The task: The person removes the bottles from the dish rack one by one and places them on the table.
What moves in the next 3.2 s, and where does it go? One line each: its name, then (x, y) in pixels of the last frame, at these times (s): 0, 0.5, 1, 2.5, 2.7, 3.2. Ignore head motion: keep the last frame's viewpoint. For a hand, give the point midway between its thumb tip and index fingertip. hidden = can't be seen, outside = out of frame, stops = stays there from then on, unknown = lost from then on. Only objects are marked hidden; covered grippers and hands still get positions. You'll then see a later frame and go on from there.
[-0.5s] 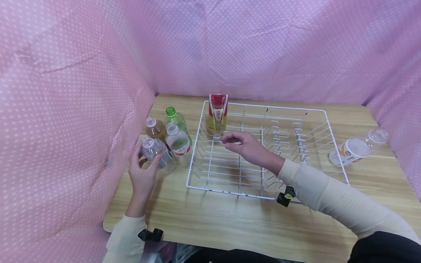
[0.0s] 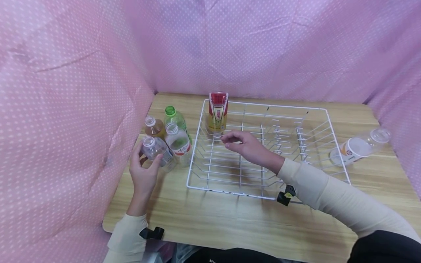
clear bottle with red and gold label: (218, 113) (218, 113) (218, 113) (219, 115) (221, 116) (229, 114)
left hand: (147, 149) (148, 149) (149, 151) (161, 168) (160, 171) (168, 170)
right hand: (222, 143) (220, 145) (224, 132) (219, 120) (221, 120) (228, 120)

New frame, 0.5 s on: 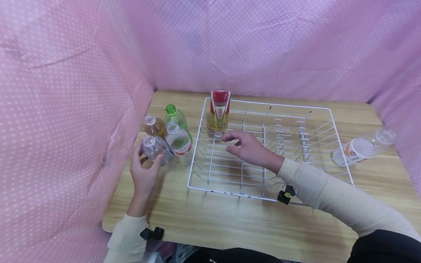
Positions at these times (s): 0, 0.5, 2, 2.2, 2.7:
clear bottle with red and gold label: (219, 112) (219, 112) (221, 114) (223, 115) (231, 113)
left hand: (148, 149) (149, 150) (162, 171) (161, 173) (169, 173)
right hand: (222, 145) (226, 131) (220, 119) (222, 119) (230, 119)

